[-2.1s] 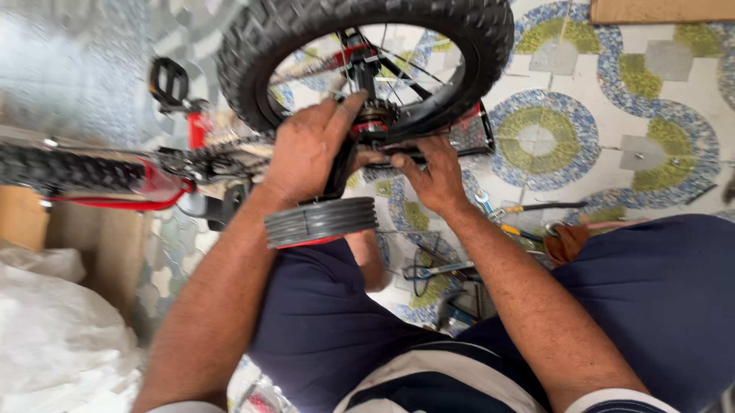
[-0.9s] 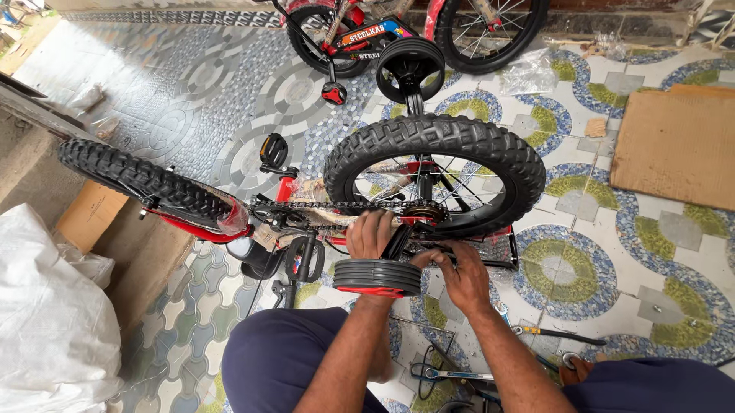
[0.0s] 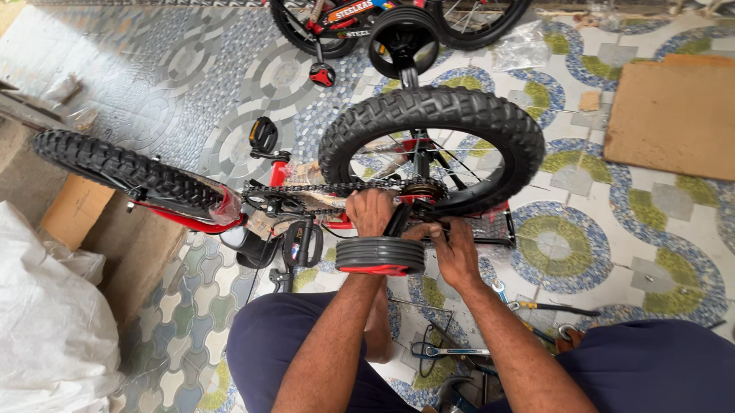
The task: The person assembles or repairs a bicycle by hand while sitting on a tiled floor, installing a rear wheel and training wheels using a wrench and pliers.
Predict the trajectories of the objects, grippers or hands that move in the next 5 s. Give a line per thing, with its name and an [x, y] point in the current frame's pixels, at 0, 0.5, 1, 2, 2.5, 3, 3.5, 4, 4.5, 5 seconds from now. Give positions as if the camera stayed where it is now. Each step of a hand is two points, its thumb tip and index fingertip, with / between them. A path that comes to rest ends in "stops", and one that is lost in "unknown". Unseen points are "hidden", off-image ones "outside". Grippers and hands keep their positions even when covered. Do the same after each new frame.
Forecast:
large blue and black flat spanner: hidden hidden hidden hidden [560, 311] [512, 256] [508, 270] [512, 274] [506, 261] [514, 306]
red-hub training wheel with black bracket: [380, 256] [375, 245] [327, 239] [381, 257] [391, 269] [391, 279] stops
left hand: [435, 222]/[394, 194] [433, 224]/[392, 192] [395, 211]/[356, 197] [437, 228]/[396, 205] [449, 240]/[406, 209] [443, 245]/[406, 211] [441, 242]/[405, 211] [433, 242]/[405, 210] [440, 241]/[403, 212] [441, 240]/[402, 209]
right hand: [434, 231]/[442, 223] [433, 225]/[441, 221] [600, 249]/[626, 217] [620, 331]/[636, 328] [545, 294]/[529, 288] [494, 250]/[497, 251] [498, 259]/[502, 261] [494, 261]/[500, 255] [487, 250]/[498, 247] [492, 303]/[502, 294]

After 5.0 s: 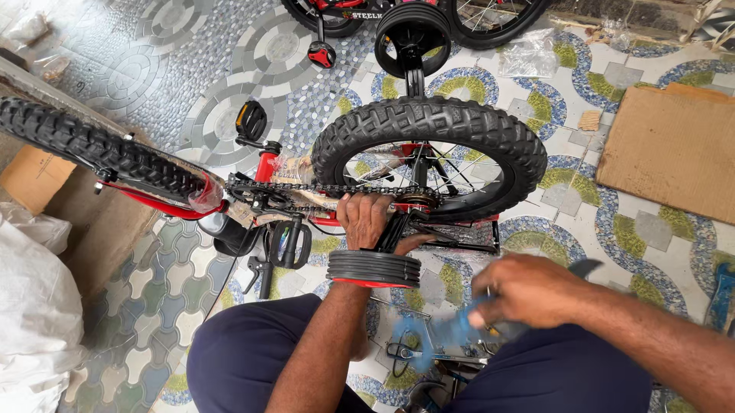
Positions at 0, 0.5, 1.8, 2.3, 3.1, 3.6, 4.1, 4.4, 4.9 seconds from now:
large blue and black flat spanner: [496, 314] [494, 275] [492, 273] [494, 243] [516, 300] [538, 303] [559, 312] stops
red-hub training wheel with black bracket: [373, 268] [374, 271] [379, 262] [375, 255] [372, 251] [310, 273] [347, 272] [365, 264] [350, 255]
small silver axle nut: hidden hidden hidden hidden hidden hidden hidden [423, 237] [410, 225]
left hand: [428, 235]/[390, 198] [419, 219]/[392, 196] [420, 217]/[393, 193] [417, 225]/[391, 196] [390, 195]/[375, 184] [352, 203]/[357, 186] [349, 214]/[352, 201] [369, 219]/[374, 193] [373, 230]/[374, 189]
right hand: [474, 309]/[485, 299] [478, 266]/[490, 266] [473, 256]/[488, 260] [479, 243]/[495, 244] [494, 295]/[504, 284] [530, 297]/[537, 294] [455, 339]/[456, 342] [419, 247]/[422, 238] [401, 227]/[413, 222]

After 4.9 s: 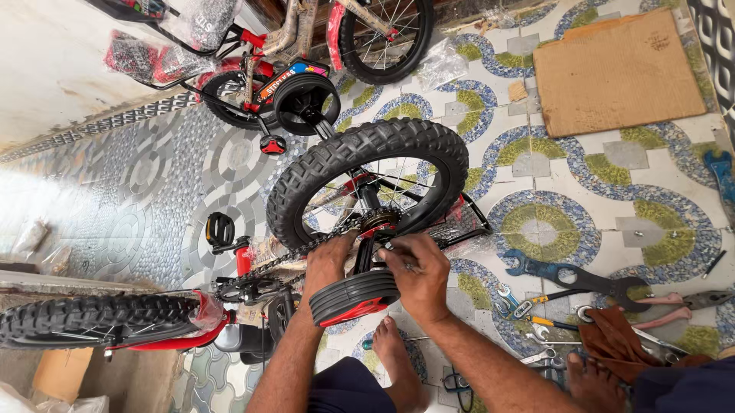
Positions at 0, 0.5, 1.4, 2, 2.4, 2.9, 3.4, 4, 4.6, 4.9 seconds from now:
long silver ring wrench: [529, 359] [529, 359] [529, 359] [529, 359] [470, 329] [402, 195] [372, 219] [359, 254] [356, 248] [414, 222]
red-hub training wheel with black bracket: [355, 298] [355, 298] [339, 290] [334, 271] [358, 278] [367, 296] [367, 303] [393, 290] [375, 285] [367, 287]
left hand: [366, 268]/[353, 233] [360, 268]/[354, 233] [366, 247]/[364, 230] [351, 238]/[349, 216] [343, 249]/[354, 221] [361, 259]/[367, 239] [365, 265]/[369, 242] [366, 270]/[377, 244] [368, 265]/[373, 243] [363, 256]/[369, 234]
right hand: [385, 252]/[394, 244] [392, 243]/[384, 259] [377, 239]/[361, 256] [506, 321]/[505, 316] [454, 362]/[454, 357] [410, 271]/[415, 267] [395, 264]/[397, 282] [267, 346]/[291, 320] [272, 319]/[283, 308] [420, 244]/[423, 250]

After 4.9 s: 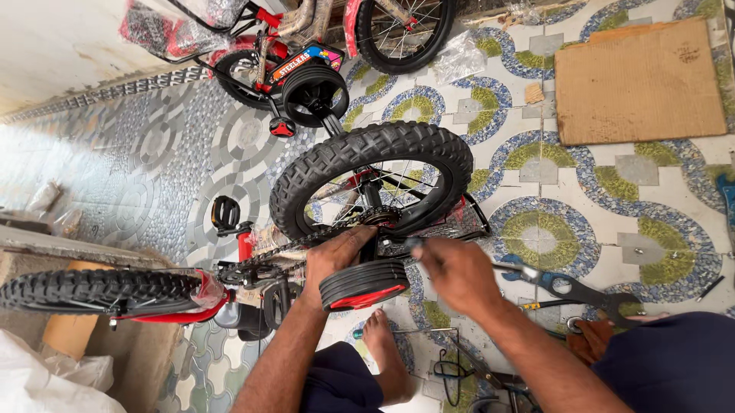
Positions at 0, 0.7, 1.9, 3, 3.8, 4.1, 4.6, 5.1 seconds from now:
long silver ring wrench: [462, 258] hidden [389, 278] hidden hidden [487, 241] [415, 262] hidden
red-hub training wheel with black bracket: [364, 285] [398, 286] [443, 281] [468, 273] [458, 269] [454, 274] [443, 278] [441, 276]
left hand: [361, 251]/[370, 228] [377, 250]/[379, 226] [396, 256]/[398, 232] [418, 257]/[420, 235] [413, 254]/[413, 234] [407, 255]/[409, 233] [400, 259]/[400, 237] [397, 257]/[398, 235]
right hand: [423, 244]/[426, 250] [408, 247]/[406, 254] [406, 257]/[395, 251] [437, 259]/[435, 251] [439, 264]/[440, 251] [424, 259]/[431, 254] [419, 260]/[429, 260] [418, 257]/[417, 261]

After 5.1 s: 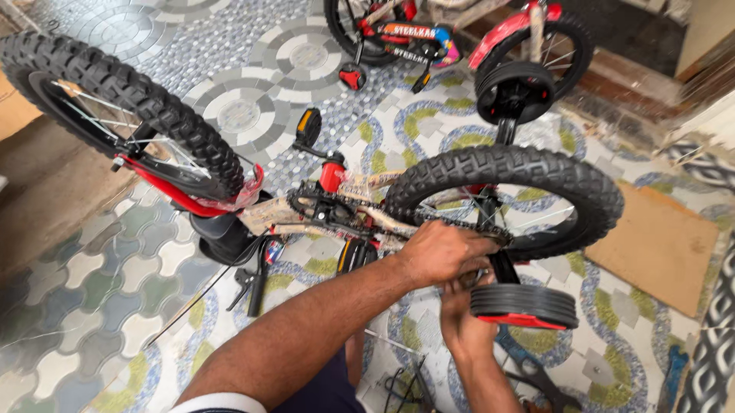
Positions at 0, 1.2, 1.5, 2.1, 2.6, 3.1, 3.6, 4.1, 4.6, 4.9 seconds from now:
long silver ring wrench: hidden hidden [565, 283] [578, 283] hidden hidden hidden [578, 289] [494, 270] [495, 266]
red-hub training wheel with black bracket: [524, 306] [527, 298] [530, 304] [533, 304] [521, 303] [521, 305] [526, 301] [541, 304] [541, 302] [541, 297]
left hand: [486, 268]/[493, 249] [488, 266]/[491, 247] [483, 265]/[494, 250] [487, 266]/[497, 250] [482, 267]/[490, 250] [483, 264]/[491, 246] [486, 266]/[492, 246] [481, 257]/[499, 249] stops
right hand: [479, 276]/[469, 278] [489, 283]/[483, 280] [491, 275]/[500, 270] [492, 285]/[497, 280] [488, 282]/[486, 271] [481, 285]/[481, 277] [469, 274]/[457, 260] [497, 278]/[511, 276] [497, 278]/[495, 276] [492, 274]/[491, 274]

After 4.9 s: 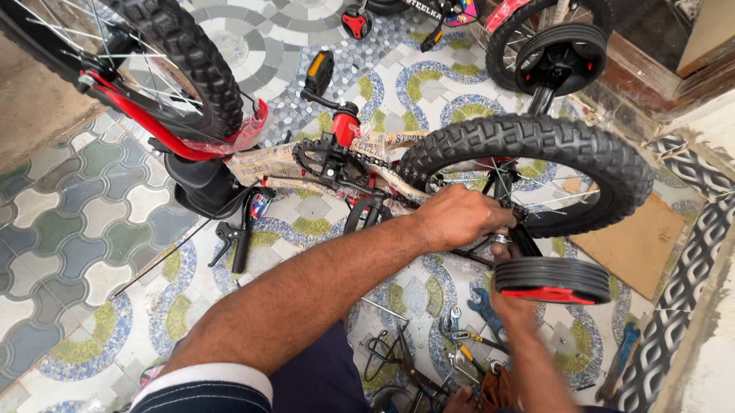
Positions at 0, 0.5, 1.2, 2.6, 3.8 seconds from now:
long silver ring wrench: [502, 247] [591, 269] [577, 270] [553, 272] [569, 268]
red-hub training wheel with black bracket: [551, 280] [541, 284] [535, 281] [534, 273] [533, 279]
right hand: [500, 254]/[496, 254] [501, 259]/[512, 260] [504, 248]/[514, 240] [497, 251]/[500, 250] [493, 252]/[499, 253]

